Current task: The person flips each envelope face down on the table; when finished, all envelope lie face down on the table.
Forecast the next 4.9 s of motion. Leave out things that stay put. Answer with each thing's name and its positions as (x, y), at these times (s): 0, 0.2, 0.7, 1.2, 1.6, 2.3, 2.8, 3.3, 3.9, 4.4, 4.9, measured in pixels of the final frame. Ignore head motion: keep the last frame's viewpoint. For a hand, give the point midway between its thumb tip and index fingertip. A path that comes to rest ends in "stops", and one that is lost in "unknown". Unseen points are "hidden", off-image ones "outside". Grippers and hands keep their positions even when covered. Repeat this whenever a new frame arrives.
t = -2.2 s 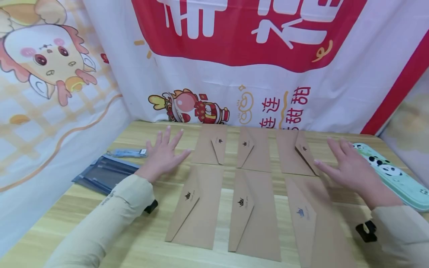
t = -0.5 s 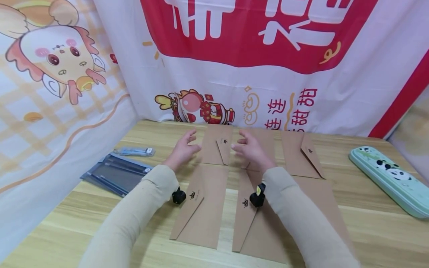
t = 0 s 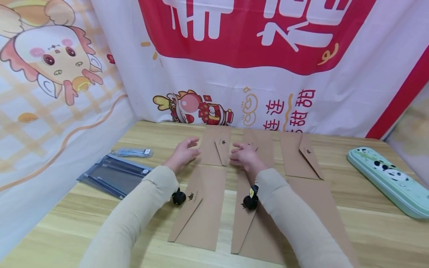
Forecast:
brown paper envelope: (214, 145) (214, 145) (214, 144) (211, 144) (207, 140) (213, 134) (217, 134) (219, 132) (220, 131) (218, 128) (218, 124)
left hand: (196, 145) (196, 146) (196, 148) (193, 147) (189, 142) (205, 131) (212, 130) (213, 130) (213, 129) (215, 128) (197, 130)
right hand: (229, 150) (228, 151) (223, 153) (218, 153) (214, 155) (212, 155) (213, 151) (209, 142) (211, 144) (219, 142) (224, 139)

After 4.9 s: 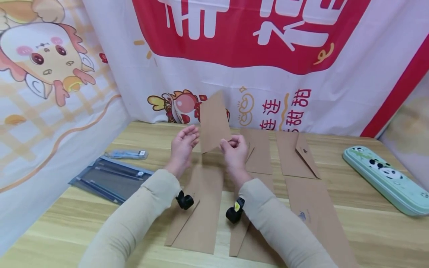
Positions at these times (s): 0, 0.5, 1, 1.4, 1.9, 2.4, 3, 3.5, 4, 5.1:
brown paper envelope: (214, 124) (217, 120) (214, 120) (211, 128) (210, 140) (211, 144) stops
left hand: (193, 131) (196, 138) (194, 138) (190, 146) (189, 153) (190, 157) (187, 160) (190, 152) (216, 144) (240, 154)
right hand: (221, 140) (223, 141) (223, 137) (220, 145) (219, 153) (219, 157) (220, 159) (225, 149) (243, 141) (269, 154)

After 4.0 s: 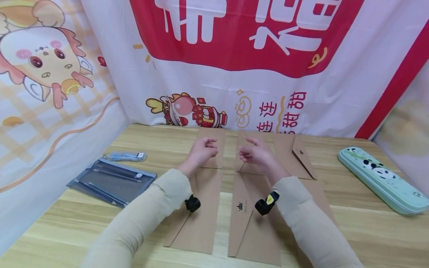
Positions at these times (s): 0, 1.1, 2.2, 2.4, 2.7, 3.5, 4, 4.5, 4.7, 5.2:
brown paper envelope: (254, 150) (254, 150) (248, 147) (243, 145) (238, 143) (238, 141) (243, 144) (243, 142) stops
left hand: (214, 145) (237, 155) (230, 153) (227, 151) (223, 147) (230, 139) (242, 137) stops
right hand: (241, 142) (265, 155) (259, 155) (254, 155) (246, 156) (238, 158) (240, 158) (238, 148) (235, 149) (237, 152)

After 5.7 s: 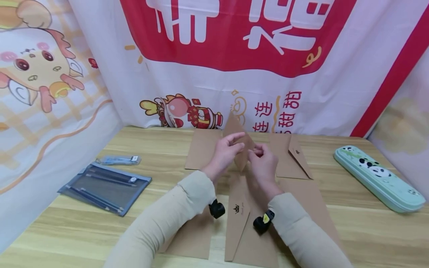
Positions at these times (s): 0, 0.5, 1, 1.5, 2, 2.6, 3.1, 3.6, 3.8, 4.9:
brown paper envelope: (239, 139) (245, 134) (248, 132) (248, 132) (245, 134) (246, 151) stops
left hand: (241, 138) (230, 145) (232, 150) (231, 152) (226, 152) (228, 164) (227, 167) (226, 163) (231, 160) (269, 158)
right hand: (247, 148) (259, 150) (260, 149) (257, 152) (259, 151) (260, 164) (259, 166) (260, 165) (263, 162) (312, 157)

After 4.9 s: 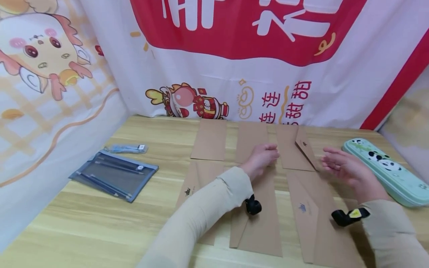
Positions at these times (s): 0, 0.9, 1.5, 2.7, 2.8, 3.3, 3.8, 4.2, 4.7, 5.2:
brown paper envelope: (297, 147) (297, 147) (294, 146) (281, 141) (281, 139) (285, 136) (287, 135) (286, 135) (289, 133) (290, 132)
left hand: (275, 150) (281, 158) (278, 155) (274, 144) (277, 142) (290, 139) (294, 139) (295, 138) (294, 135) (278, 144)
right hand: (320, 150) (317, 155) (312, 157) (287, 157) (286, 157) (285, 158) (290, 150) (290, 146) (295, 149) (305, 145)

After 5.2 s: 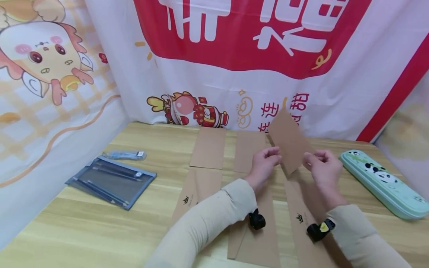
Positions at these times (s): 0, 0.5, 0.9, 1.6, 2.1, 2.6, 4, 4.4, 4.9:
brown paper envelope: (289, 141) (301, 141) (300, 140) (295, 143) (295, 153) (295, 155) stops
left hand: (277, 153) (278, 156) (282, 157) (277, 158) (278, 165) (279, 167) (257, 156) (230, 163) (193, 172)
right hand: (303, 154) (317, 157) (314, 158) (310, 157) (310, 165) (312, 169) (293, 162) (269, 169) (239, 183)

